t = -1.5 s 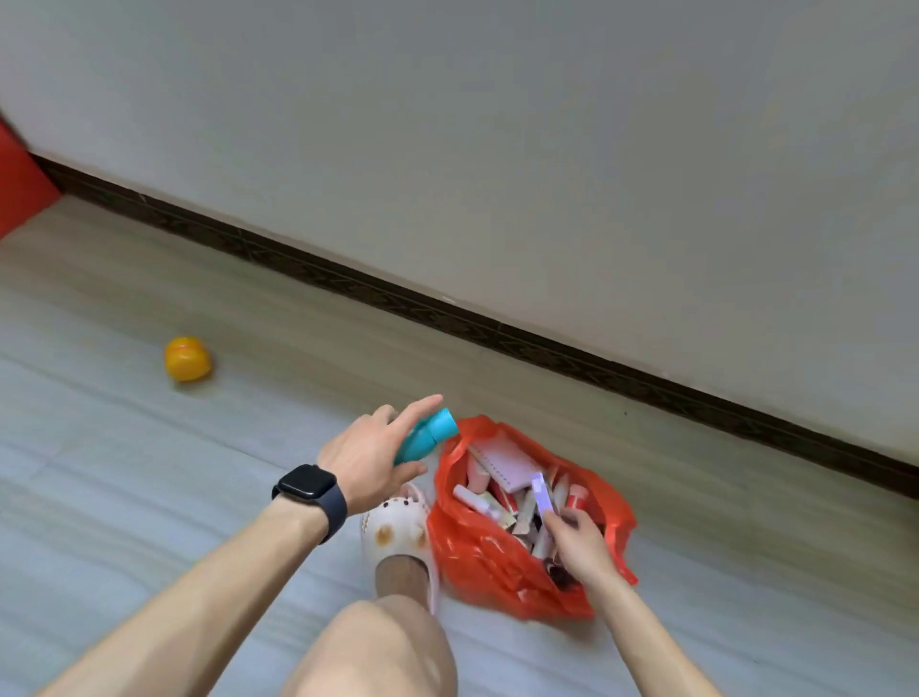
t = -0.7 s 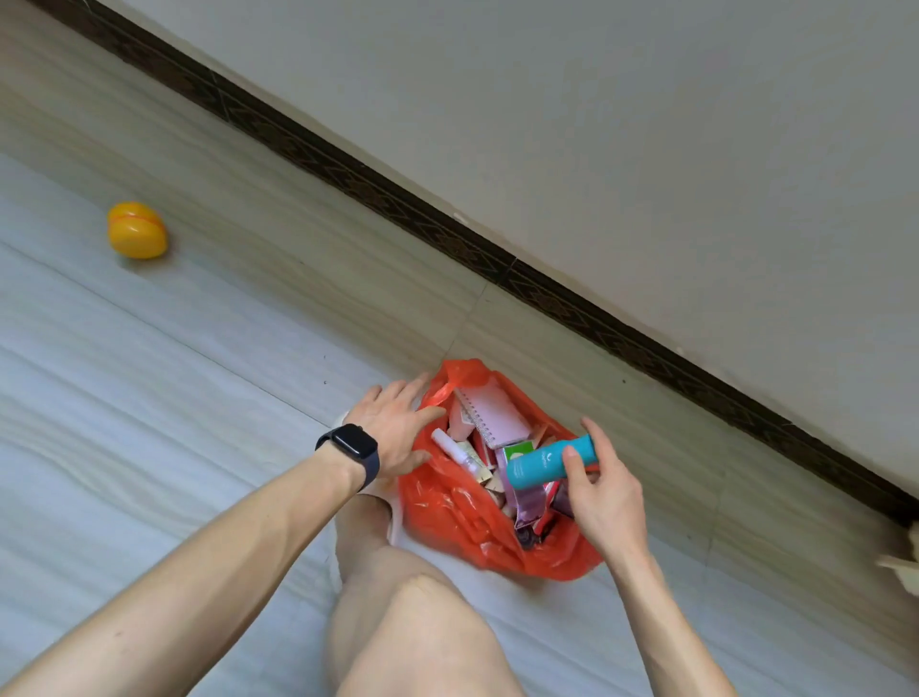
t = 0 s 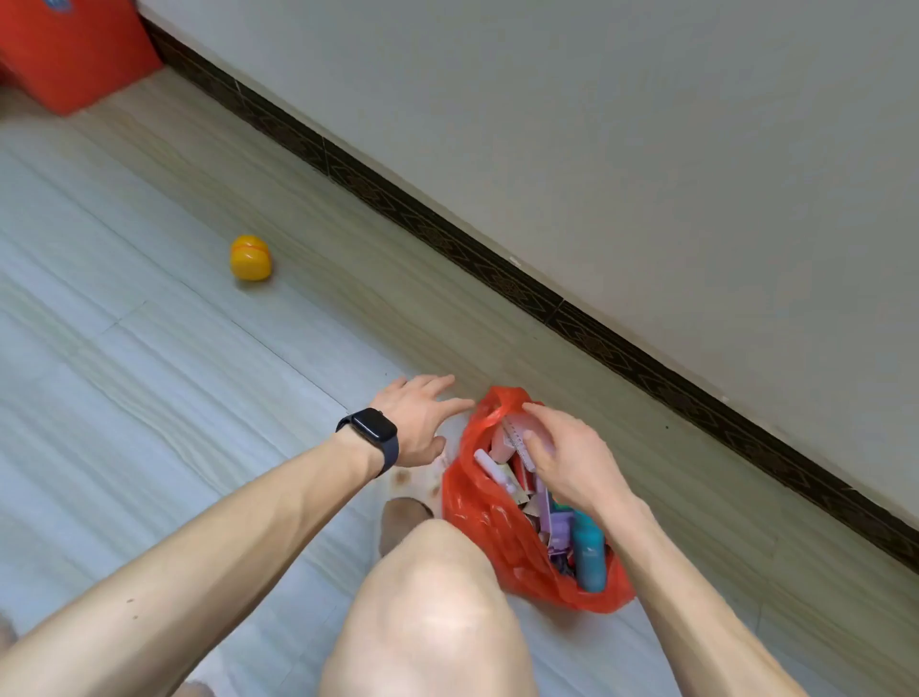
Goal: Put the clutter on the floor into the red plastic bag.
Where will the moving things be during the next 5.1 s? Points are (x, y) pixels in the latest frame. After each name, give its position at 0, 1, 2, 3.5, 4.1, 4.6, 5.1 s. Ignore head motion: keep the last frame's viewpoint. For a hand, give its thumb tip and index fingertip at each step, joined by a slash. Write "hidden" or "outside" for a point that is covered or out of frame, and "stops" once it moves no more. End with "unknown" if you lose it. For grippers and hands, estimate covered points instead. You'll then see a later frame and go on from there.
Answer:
round yellow container: (251, 259) (251, 259) (234, 252) (566, 502) (514, 461) stops
white and red box: hidden outside (119, 305) (419, 349) (489, 376) (558, 443) (571, 484)
left hand: (443, 434)/(473, 394) outside (138, 334)/(118, 294) (400, 395)/(430, 330) (469, 417)/(494, 355) (510, 479)/(567, 421) (515, 426)/(528, 426)
right hand: (529, 434)/(526, 405) (51, 403)/(30, 371) (203, 267)/(231, 233) (553, 497)/(585, 500) (502, 490)/(535, 449) (566, 451)/(587, 432) (590, 491)/(628, 484)

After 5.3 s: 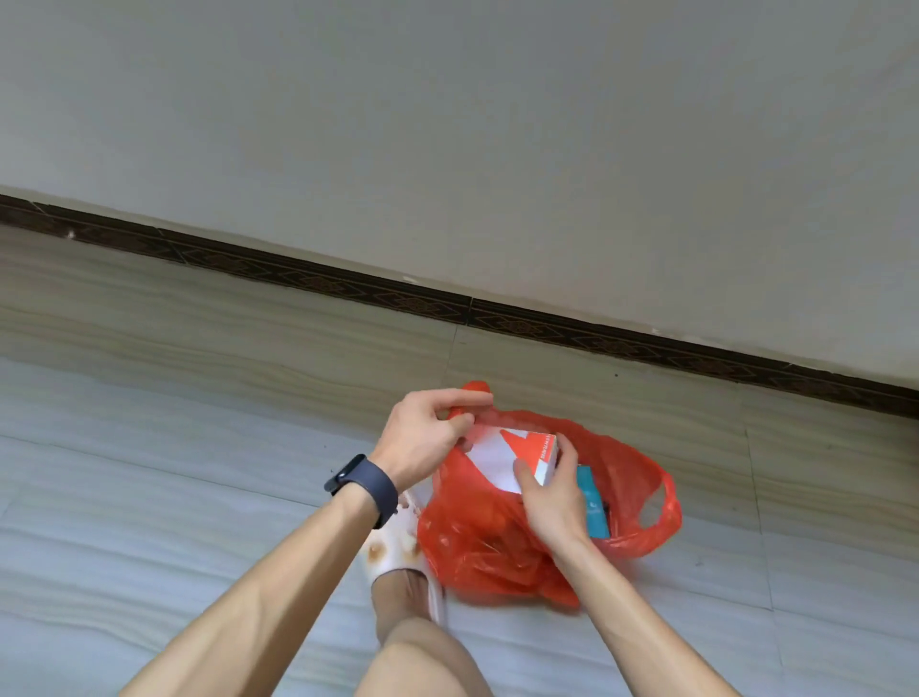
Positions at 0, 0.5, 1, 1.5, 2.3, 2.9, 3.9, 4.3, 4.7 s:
red plastic bag: (524, 517) (530, 482) (530, 482) (530, 482) (530, 482) (530, 482) (530, 482) (513, 514) (533, 524)
white and red box: (513, 457) (493, 483) stops
black and silver cylinder: outside outside outside outside outside outside (87, 450) (509, 453) (523, 520)
left hand: (465, 420)/(492, 401) (361, 473)/(363, 434) outside outside outside outside (108, 468)/(90, 421) (420, 485)/(405, 413) (448, 511)/(419, 515)
right hand: (519, 464)/(550, 440) (495, 469)/(486, 431) outside outside outside outside (61, 454)/(98, 449) (523, 450)/(515, 458) (513, 538)/(541, 500)

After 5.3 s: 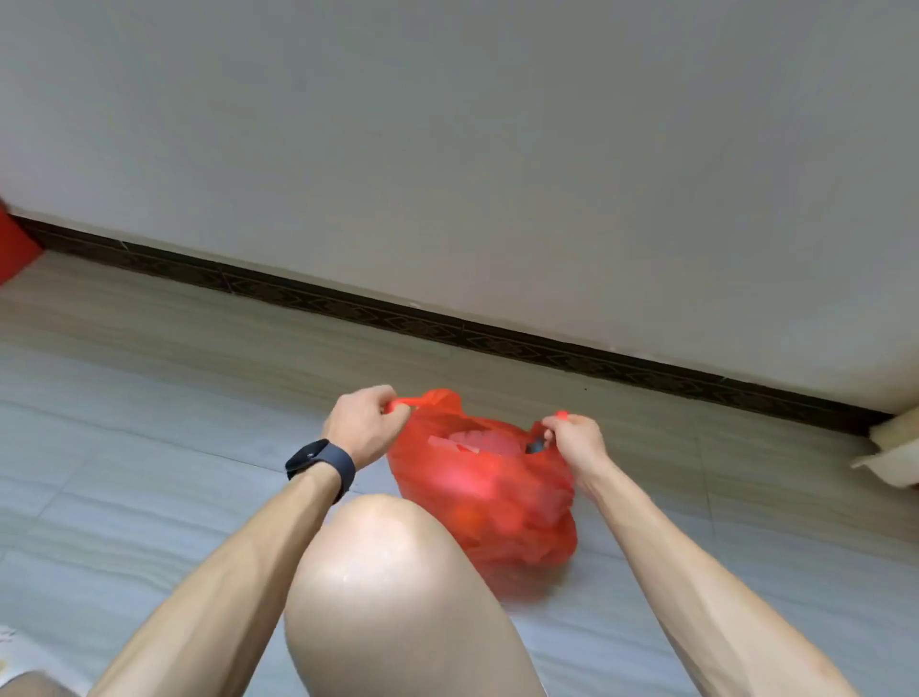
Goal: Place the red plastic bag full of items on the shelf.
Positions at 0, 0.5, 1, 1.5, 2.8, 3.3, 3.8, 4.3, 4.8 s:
red plastic bag: (485, 481) (32, 486) outside hidden hidden hidden hidden hidden hidden
left hand: (405, 400)/(382, 419) outside outside unknown
right hand: (539, 425)/(541, 437) (123, 325)/(102, 350) outside unknown

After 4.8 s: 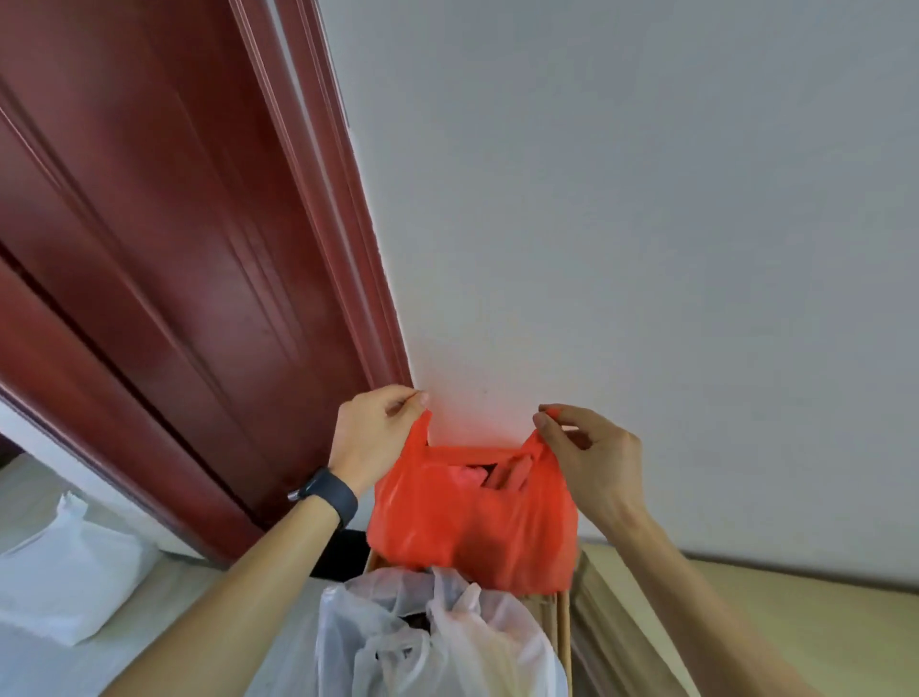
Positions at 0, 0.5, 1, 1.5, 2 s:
red plastic bag: (474, 514) (444, 511) (478, 535) (479, 521) (476, 524)
left hand: (424, 391)/(428, 402) (406, 461)/(409, 458) (456, 514)/(452, 504) (475, 537)/(470, 486) (463, 514)/(474, 492)
right hand: (541, 418)/(540, 413) (512, 485)/(548, 445) (483, 494)/(512, 483) (475, 514)/(484, 487) (489, 517)/(501, 479)

